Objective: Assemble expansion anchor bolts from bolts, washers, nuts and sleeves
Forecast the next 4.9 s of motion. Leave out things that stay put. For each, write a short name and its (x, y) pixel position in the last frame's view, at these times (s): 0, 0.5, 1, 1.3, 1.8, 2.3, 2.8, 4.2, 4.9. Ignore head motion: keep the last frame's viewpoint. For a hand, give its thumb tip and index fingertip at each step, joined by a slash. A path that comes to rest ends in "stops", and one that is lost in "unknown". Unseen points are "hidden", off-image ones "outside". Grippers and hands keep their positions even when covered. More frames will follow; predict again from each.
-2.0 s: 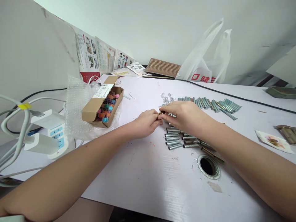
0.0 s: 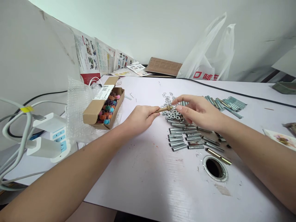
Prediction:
gold assembled anchor bolt: (164, 109) (166, 115) (186, 131) (190, 131) (207, 139) outside outside stops
left hand: (159, 114)/(160, 118) (164, 118)/(167, 118) (171, 132)/(187, 126) (172, 134)/(191, 126) (187, 150)/(204, 124) (174, 134)/(182, 127) (166, 119)/(167, 117) (159, 118)/(158, 114) (159, 119)/(159, 116)
right hand: (175, 108)/(173, 110) (168, 116)/(176, 120) (190, 122)/(194, 147) (197, 140)/(206, 148) (226, 133)/(217, 135) outside outside (210, 106)/(214, 107) (216, 109)/(220, 110)

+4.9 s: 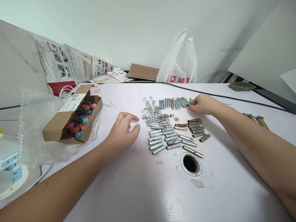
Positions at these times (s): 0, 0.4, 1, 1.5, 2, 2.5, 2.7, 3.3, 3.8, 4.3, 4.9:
gold threaded bolt: (191, 104) (179, 108) (146, 120) (142, 122) (141, 123) (143, 123) (142, 123) (143, 123) (142, 123) (142, 123) (143, 121)
flat metal washer: hidden hidden hidden hidden hidden hidden (148, 112) (144, 116) (140, 119) (141, 126) (144, 117)
left hand: (138, 125)/(138, 122) (139, 124)/(141, 122) (149, 124)/(151, 126) (143, 126)/(145, 127) (144, 129)/(144, 126) (142, 128)/(144, 129) (142, 128)/(144, 129) (142, 128)/(144, 129) (142, 128)/(144, 128) (142, 128)/(143, 128) (148, 121)/(147, 115)

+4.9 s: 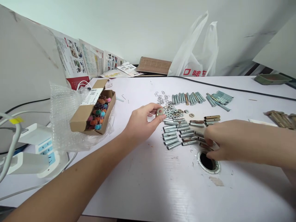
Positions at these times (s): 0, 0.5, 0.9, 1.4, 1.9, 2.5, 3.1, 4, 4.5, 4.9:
gold threaded bolt: (159, 115) (155, 118) (154, 120) (153, 120) (156, 114) (157, 115) stops
gold slotted sleeve: (206, 147) (187, 104) (157, 109) (154, 118) (155, 115) hidden hidden hidden hidden hidden
flat metal washer: (160, 112) (151, 107) (149, 107) (148, 104) (156, 113) (157, 115) stops
small spring washer: hidden hidden hidden hidden hidden (180, 109) (173, 112) (160, 112) (157, 114) (157, 115)
gold hex nut: hidden hidden hidden hidden hidden hidden hidden hidden (185, 112) (179, 111)
left hand: (164, 115)/(162, 109) (154, 110)/(152, 106) (152, 111)/(151, 105) (154, 108)/(151, 103) (160, 118)/(159, 112) (159, 117)/(160, 117) (161, 119)/(162, 117) (162, 119)/(164, 118) (162, 119)/(161, 118) (160, 122)/(159, 122)
right hand: (212, 148)/(220, 150) (188, 106)/(188, 111) (162, 106)/(161, 111) (166, 106)/(164, 106) (182, 103)/(186, 107) (179, 109)/(184, 114) (175, 115)/(179, 119) (160, 113)/(170, 122) (178, 102)/(184, 107) (178, 113)/(180, 114)

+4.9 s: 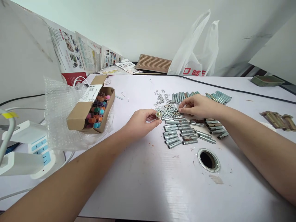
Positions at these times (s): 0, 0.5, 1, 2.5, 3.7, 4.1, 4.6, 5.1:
gold hex nut: (179, 110) (159, 113) (159, 112) (159, 112) (182, 140) hidden hidden hidden
silver sleeve: (175, 144) (175, 144) (175, 144) (175, 144) (184, 166) (174, 172) (150, 187) (143, 173)
silver sleeve: hidden hidden hidden hidden (196, 168) (191, 158) (185, 147) (183, 149)
right hand: (179, 112)/(181, 113) (167, 114)/(160, 114) (161, 114)/(161, 114) (161, 115)/(163, 112) (195, 151)/(193, 143) (186, 170)/(179, 148) (183, 158)/(184, 146) (151, 190)/(144, 184)

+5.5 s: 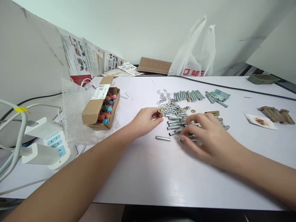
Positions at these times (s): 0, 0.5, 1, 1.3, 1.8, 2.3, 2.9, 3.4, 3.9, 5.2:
gold hex nut: hidden (183, 130) (162, 109) (161, 110) (160, 110) (160, 109) (161, 109) (161, 108) (158, 119) (160, 110)
silver sleeve: (163, 139) (162, 133) stops
right hand: (183, 139)/(183, 136) (182, 131)/(187, 135) (167, 110)/(160, 113) (167, 109)/(161, 113) (167, 110)/(164, 112) (163, 110)/(160, 114) (161, 107)/(159, 114) (163, 111)/(163, 111) (165, 114)/(166, 108) (167, 109)/(159, 113)

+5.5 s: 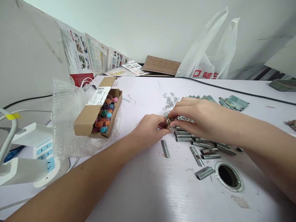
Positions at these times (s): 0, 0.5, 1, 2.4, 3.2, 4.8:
gold threaded bolt: (167, 122) (168, 123) (170, 123) (171, 122) (263, 105) hidden
gold slotted sleeve: (164, 125) (164, 126) (166, 125) (167, 126) (260, 107) hidden
left hand: (171, 130)/(168, 133) (171, 131)/(168, 133) (171, 132)/(167, 134) (172, 133)/(171, 133) (173, 126)/(169, 119) (167, 127)/(166, 125)
right hand: (174, 121)/(172, 125) (176, 123)/(177, 125) (180, 133)/(182, 127) (191, 112)/(208, 134) (261, 102)/(259, 109) outside

